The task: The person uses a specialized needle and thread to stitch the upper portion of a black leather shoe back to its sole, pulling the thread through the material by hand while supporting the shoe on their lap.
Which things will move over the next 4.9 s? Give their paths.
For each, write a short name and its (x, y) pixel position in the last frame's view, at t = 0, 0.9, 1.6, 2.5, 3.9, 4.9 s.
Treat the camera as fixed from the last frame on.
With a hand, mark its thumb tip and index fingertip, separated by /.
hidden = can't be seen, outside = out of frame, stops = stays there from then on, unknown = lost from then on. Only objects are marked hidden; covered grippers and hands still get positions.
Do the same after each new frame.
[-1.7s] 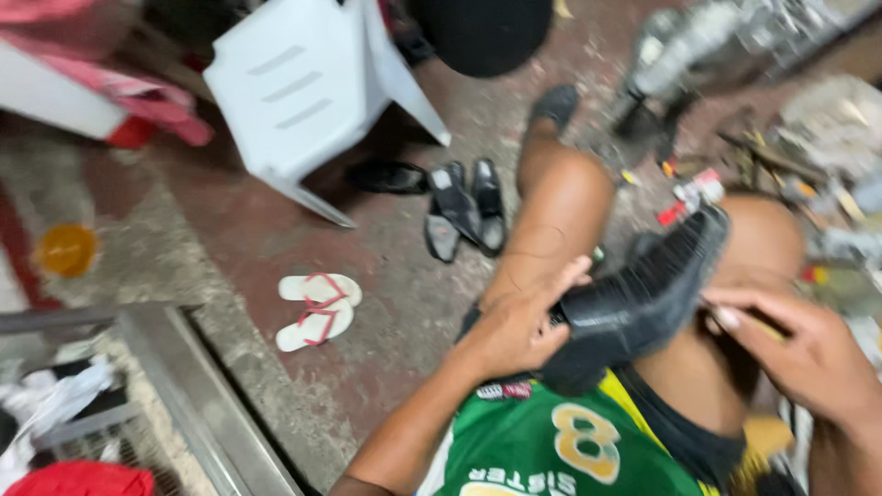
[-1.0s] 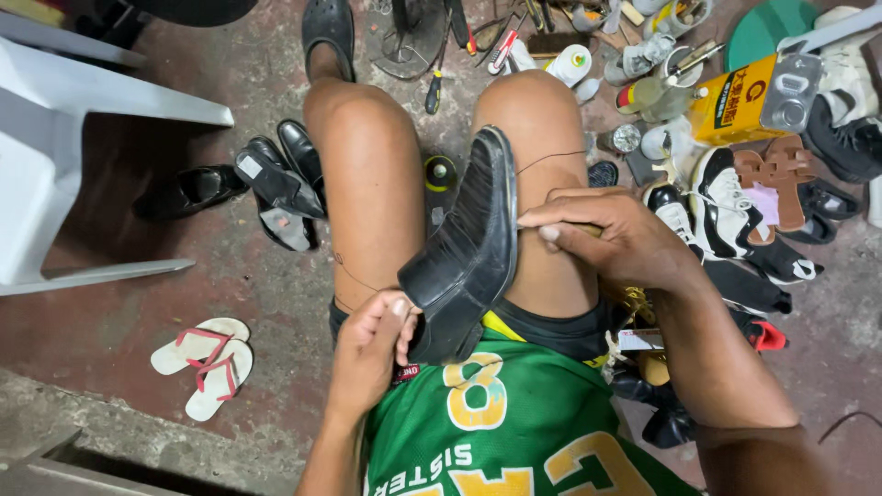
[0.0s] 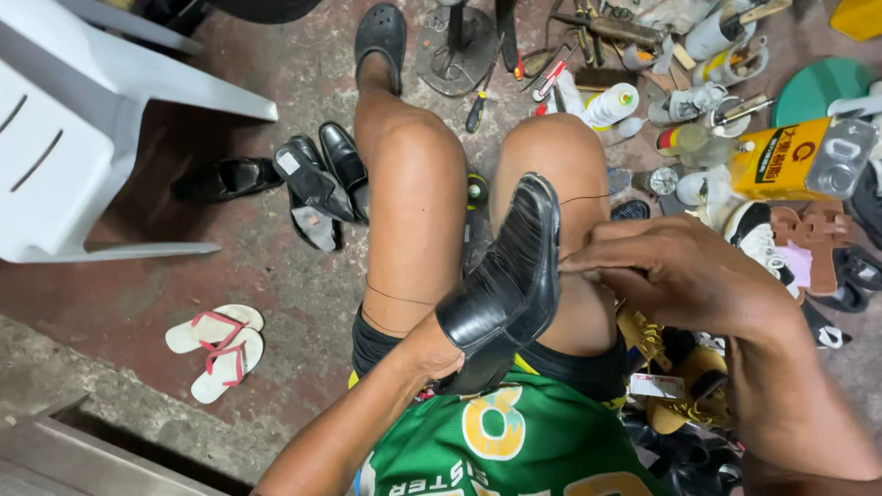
black leather slip-on shoe: (504, 287) (490, 286) (478, 283) (545, 285) (522, 201) (519, 189)
stitching awl with wooden handle: (590, 274) (549, 261) (567, 251) (605, 255) (634, 266) hidden
black stitching thread: (584, 198) (390, 295) (554, 206) (585, 196) (577, 254) (565, 271)
left hand: (504, 298)/(525, 277) (502, 295)/(520, 271) (485, 301)/(500, 280) (574, 236)/(572, 223) (585, 286)/(599, 175) (593, 306)/(579, 172)
right hand: (604, 287)/(564, 265) (573, 283)/(549, 255) (543, 279)/(599, 250) (572, 274)/(608, 261) (584, 266)/(595, 257) (615, 281)/(604, 239)

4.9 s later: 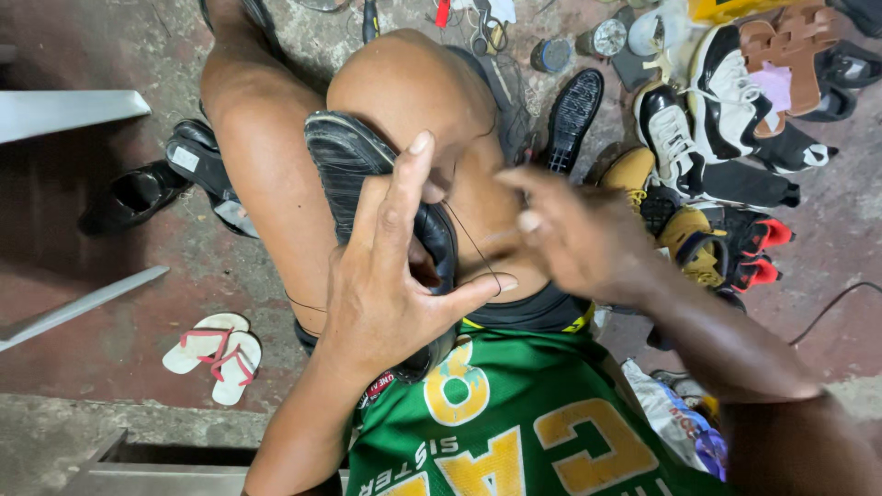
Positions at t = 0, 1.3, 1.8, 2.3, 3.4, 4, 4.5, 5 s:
black leather slip-on shoe: (353, 193) (375, 242) (382, 252) (373, 255) (383, 271) (386, 243) (374, 284) (372, 315)
stitching awl with wooden handle: hidden (478, 187) (477, 206) (431, 203) hidden (421, 182) (396, 226) (367, 277)
black stitching thread: (471, 241) (437, 158) (435, 174) (459, 142) (432, 144) (452, 120) (440, 173) (469, 155)
left hand: (499, 287)/(410, 151) (377, 357)/(370, 347) (376, 310)/(394, 309) (390, 321)/(375, 290) (399, 339)/(393, 351) (416, 270)/(409, 232) (390, 264)/(385, 226) (398, 259)/(395, 221)
right hand: (546, 215)/(522, 169) (418, 231)/(430, 142) (452, 265)/(437, 146) (405, 267)/(408, 198) (336, 222)/(373, 224) (369, 171)/(393, 184) (507, 165)/(490, 158) (418, 284)/(378, 263)

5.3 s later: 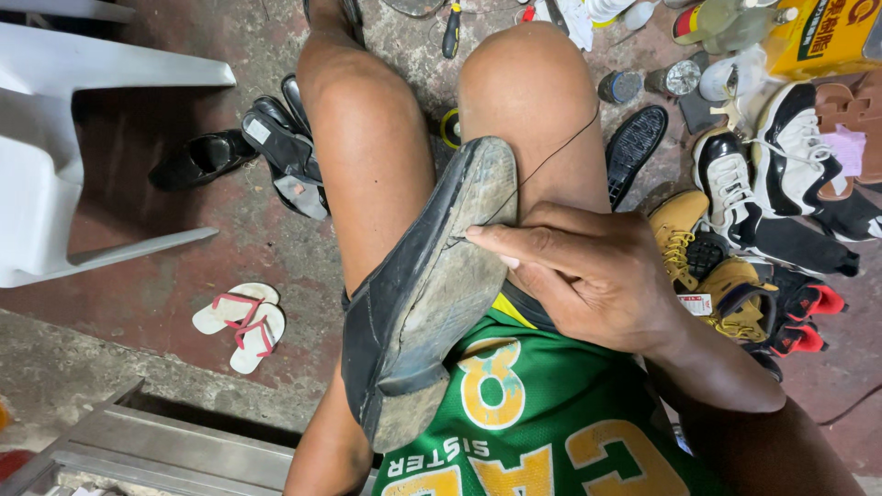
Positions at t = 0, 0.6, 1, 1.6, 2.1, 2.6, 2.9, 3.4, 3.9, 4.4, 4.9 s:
black leather slip-on shoe: (422, 292) (413, 264) (420, 268) (430, 255) (420, 243) (428, 238) (422, 232) (377, 239) (440, 246) (439, 249) (428, 259)
stitching awl with wooden handle: (460, 237) (452, 201) (445, 201) (490, 195) (527, 191) (551, 199) (559, 194) (542, 190) (526, 207) hidden hidden
black stitching thread: (554, 154) (513, 155) (519, 163) (557, 127) (346, 322) (505, 161) (486, 130) (467, 100) (530, 131) stops
left hand: (453, 246)/(458, 211) (439, 258)/(446, 225) (447, 272)/(456, 241) (444, 283)/(459, 253) (295, 332)/(314, 333) (364, 306)/(329, 257) (352, 307)/(345, 300) (336, 306)/(348, 294) (433, 256)/(453, 243) (442, 252)/(461, 235) (432, 249)/(447, 228)
right hand: (508, 259)/(476, 225) (496, 219)/(465, 194) (484, 202)/(455, 190) (455, 184)/(453, 181) (490, 200)/(479, 188) (520, 204)/(502, 192) (517, 212)/(495, 191) (507, 206)/(487, 192) (552, 211)/(526, 197) (544, 211)/(521, 199) (546, 219)/(528, 210)

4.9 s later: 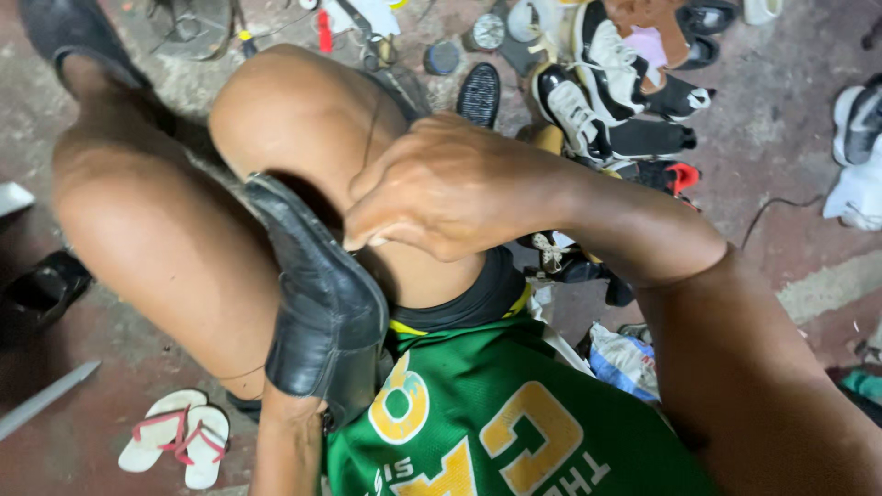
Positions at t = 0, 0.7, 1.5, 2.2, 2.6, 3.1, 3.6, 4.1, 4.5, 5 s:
black leather slip-on shoe: (324, 300) (310, 295) (323, 283) (240, 229) (331, 303) (344, 325) (299, 254) (304, 268) (293, 273) (296, 266)
stitching awl with wooden handle: hidden hidden (384, 200) hidden hidden (392, 217) (396, 199) (399, 180) (402, 164) (366, 178)
black stitching thread: (371, 131) (368, 118) (368, 151) (344, 174) (346, 197) (349, 230) (343, 183) (372, 241) (327, 176) (352, 161)
left hand: (322, 290)/(332, 261) (317, 298)/(323, 265) (331, 333)/(332, 293) (319, 282)/(287, 259) (291, 239)/(264, 215) (348, 260)/(256, 160) (386, 263)/(233, 158) (361, 268)/(263, 189) (290, 369)/(214, 340) (245, 435)/(249, 476)
right hand: (381, 245)/(360, 243) (373, 236)/(362, 232) (367, 254)/(402, 199) (371, 215)/(421, 191) (340, 247)/(330, 194) (352, 258)/(351, 235) (530, 13)/(539, 11) (402, 211)/(372, 173) (387, 187)/(362, 118) (319, 232)/(306, 142)

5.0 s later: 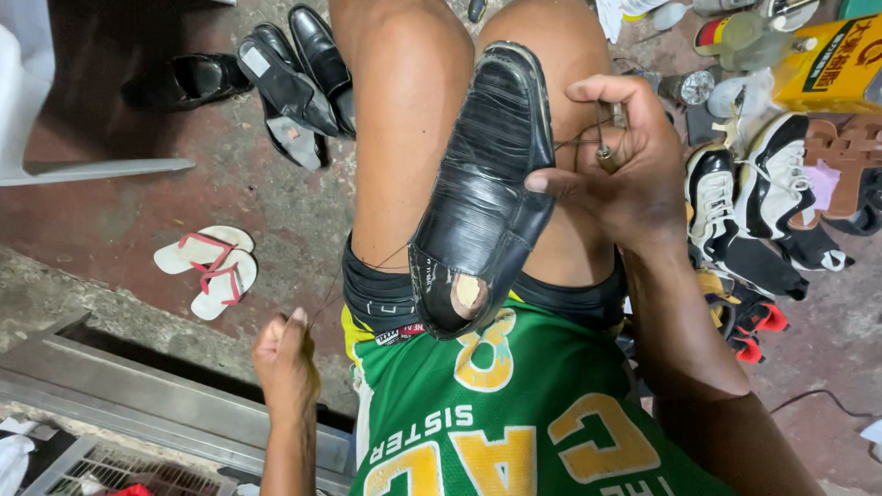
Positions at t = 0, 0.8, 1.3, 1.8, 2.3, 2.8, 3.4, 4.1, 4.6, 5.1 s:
black leather slip-on shoe: (485, 193) (482, 183) (467, 201) (474, 195) (464, 225) (492, 195) (445, 207) (440, 255) (432, 240) (432, 233)
stitching awl with wooden handle: (606, 156) (599, 151) (608, 165) (661, 90) (624, 115) (593, 135) (703, 142) (521, 197) (531, 183) (512, 164)
black stitching thread: (579, 135) (565, 128) (555, 139) (567, 127) (578, 102) (645, 69) (605, 120) (598, 121) (601, 117) (556, 117)
left hand: (306, 309)/(292, 345) (447, 248)/(441, 263) (439, 254)/(448, 262) (451, 269)/(458, 255) (458, 278)/(454, 290) (481, 288)/(489, 246) (484, 211)/(496, 166) (467, 230)/(475, 189) (446, 234)/(453, 197) (460, 223)/(467, 195)
right hand: (528, 177)/(576, 96) (523, 179)/(569, 89) (534, 190)/(581, 86) (621, 92)/(616, 115) (488, 155)/(519, 166) (547, 114)/(555, 134) (743, 82)/(680, 96) (556, 226)/(545, 187) (566, 217)/(545, 172) (554, 179)/(528, 155)

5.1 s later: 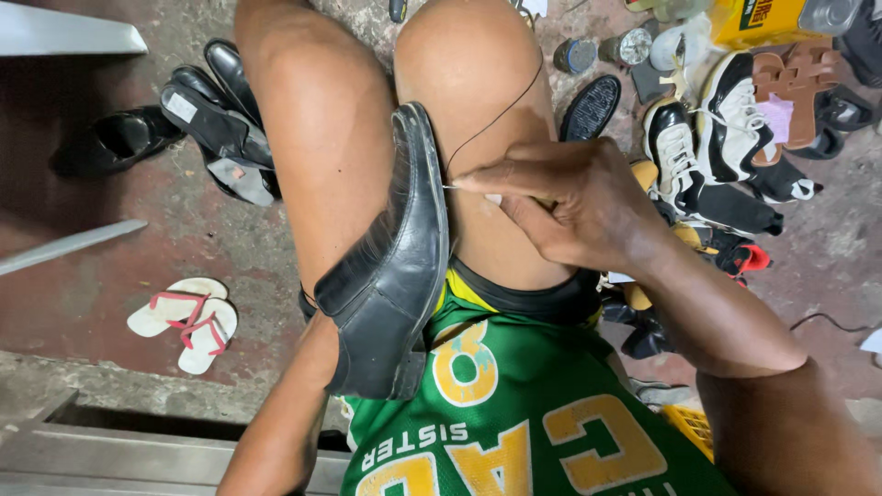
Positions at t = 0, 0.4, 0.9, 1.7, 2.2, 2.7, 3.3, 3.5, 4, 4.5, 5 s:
black leather slip-on shoe: (395, 258) (402, 270) (399, 254) (466, 212) (481, 211) (456, 218) (453, 214) (455, 211) (468, 218) (462, 223) (462, 234)
stitching awl with wooden handle: (452, 187) (436, 194) (502, 192) (598, 188) (613, 188) (598, 176) (598, 202) (614, 205) (627, 200) hidden hidden
black stitching thread: (496, 120) (507, 134) (539, 80) (323, 272) (293, 280) (549, 125) (316, 269) (319, 269) (329, 269) (326, 276) (329, 277)
left hand: (421, 242)/(423, 212) (433, 267)/(438, 239) (426, 263)/(430, 235) (173, 295)/(141, 292) (203, 285)/(206, 283) (360, 285)/(344, 276) (394, 293)/(409, 297) (414, 292)/(426, 301) (460, 248)/(481, 230) (466, 262)/(481, 241) (470, 269)/(482, 244)
right hand: (498, 194)/(465, 176) (476, 189)/(444, 181) (452, 182)/(450, 176) (554, 177)/(551, 173) (567, 178)/(565, 177) (572, 183)/(558, 174) (560, 211)/(546, 196) (570, 210)/(546, 194) (582, 205)/(559, 199) (593, 207)/(560, 197) (572, 207)/(560, 209)

